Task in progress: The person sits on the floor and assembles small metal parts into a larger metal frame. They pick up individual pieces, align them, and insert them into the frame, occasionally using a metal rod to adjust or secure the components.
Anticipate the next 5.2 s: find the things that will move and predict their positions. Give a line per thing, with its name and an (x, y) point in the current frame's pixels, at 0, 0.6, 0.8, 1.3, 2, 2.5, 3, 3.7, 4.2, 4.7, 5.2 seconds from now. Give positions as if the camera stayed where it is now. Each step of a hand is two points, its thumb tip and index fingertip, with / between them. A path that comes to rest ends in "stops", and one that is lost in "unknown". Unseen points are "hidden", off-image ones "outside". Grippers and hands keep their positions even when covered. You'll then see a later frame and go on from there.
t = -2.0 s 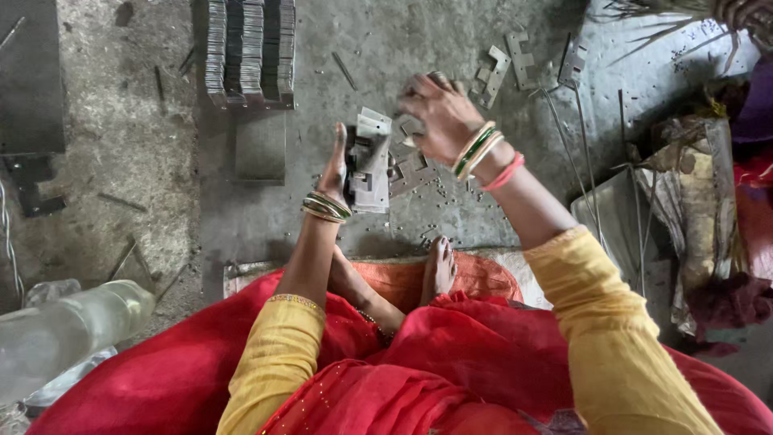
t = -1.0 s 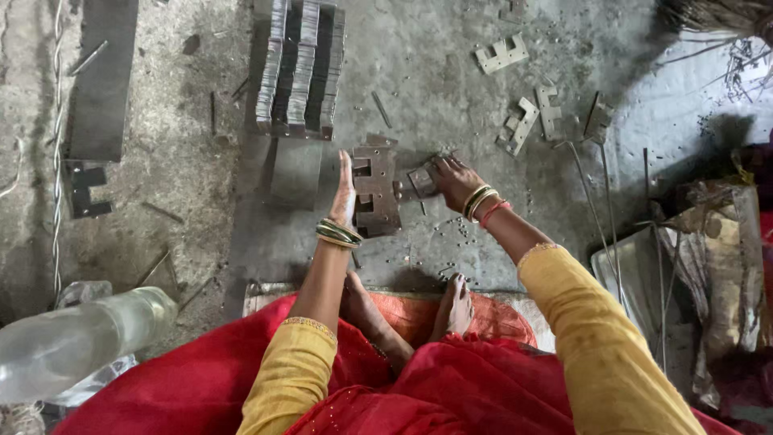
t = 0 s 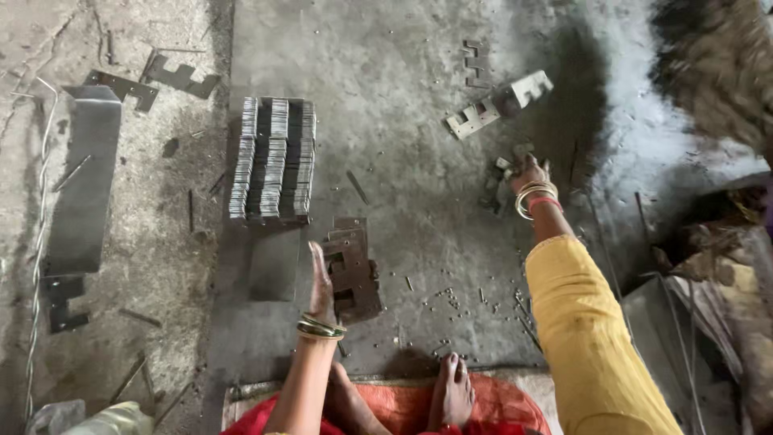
small stack of E-shaped metal plates: (351, 275) (343, 298) (335, 309) (336, 313) (331, 316) (347, 308) (371, 313) (340, 311) (222, 293) (257, 257) (291, 272)
E-shaped metal plate: (531, 87) (519, 163) stops
E-shaped metal plate: (501, 184) (415, 236) (415, 236) (389, 264) hidden hidden hidden hidden hidden hidden hidden
E-shaped metal plate: (524, 160) (437, 274) (426, 273) (408, 270) (404, 274) (404, 257) hidden hidden hidden hidden hidden
left hand: (311, 242)/(359, 248) (319, 243)/(356, 239) (325, 247)/(361, 236) (320, 246)/(359, 234) (307, 248)/(365, 252) (369, 262)/(371, 252) (372, 302)/(368, 282) (320, 241)/(333, 226) (188, 264)/(193, 240) (189, 267)/(227, 257) (217, 272)/(245, 249)
right hand: (507, 170)/(520, 155) (451, 242)/(446, 227) (431, 267)/(446, 240) (414, 260)/(416, 241) (427, 282)/(422, 257) (404, 258)/(404, 224) (385, 305)/(378, 278) (370, 285)/(373, 257) (302, 257)/(312, 228) (281, 256)/(262, 211) (620, 347)/(623, 338)

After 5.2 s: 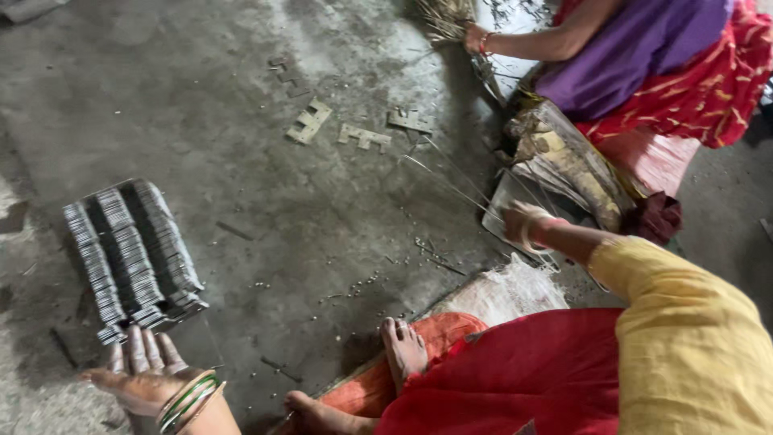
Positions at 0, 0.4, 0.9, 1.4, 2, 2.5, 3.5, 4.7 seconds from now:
bent metal wire rod: (489, 205) (524, 222) (535, 198) (531, 210) (473, 200) (485, 212) (462, 215) (414, 240)
E-shaped metal plate: (364, 138) (364, 138) (364, 138) (364, 138) (320, 148) (302, 174) (302, 174) (304, 232)
E-shaped metal plate: (309, 121) (309, 121) (309, 121) (309, 121) (309, 121) (309, 121) (309, 121) (301, 142)
E-shaped metal plate: (411, 121) (411, 121) (411, 121) (411, 121) (334, 125) (326, 128) (326, 128) (289, 173)
left hand: (86, 379)/(119, 344) (106, 352)/(137, 324) (135, 316)/(160, 304) (142, 312)/(166, 302) (138, 312)/(162, 304) (151, 308)/(170, 302) (167, 309)/(178, 302) (166, 306)/(178, 294)
right hand: (507, 230)/(508, 222) (534, 257)/(534, 252) (522, 212)/(523, 199) (519, 208)/(519, 202) (454, 198)/(452, 176) (446, 209)/(450, 180) (448, 188)/(441, 161) (403, 215)/(399, 192)

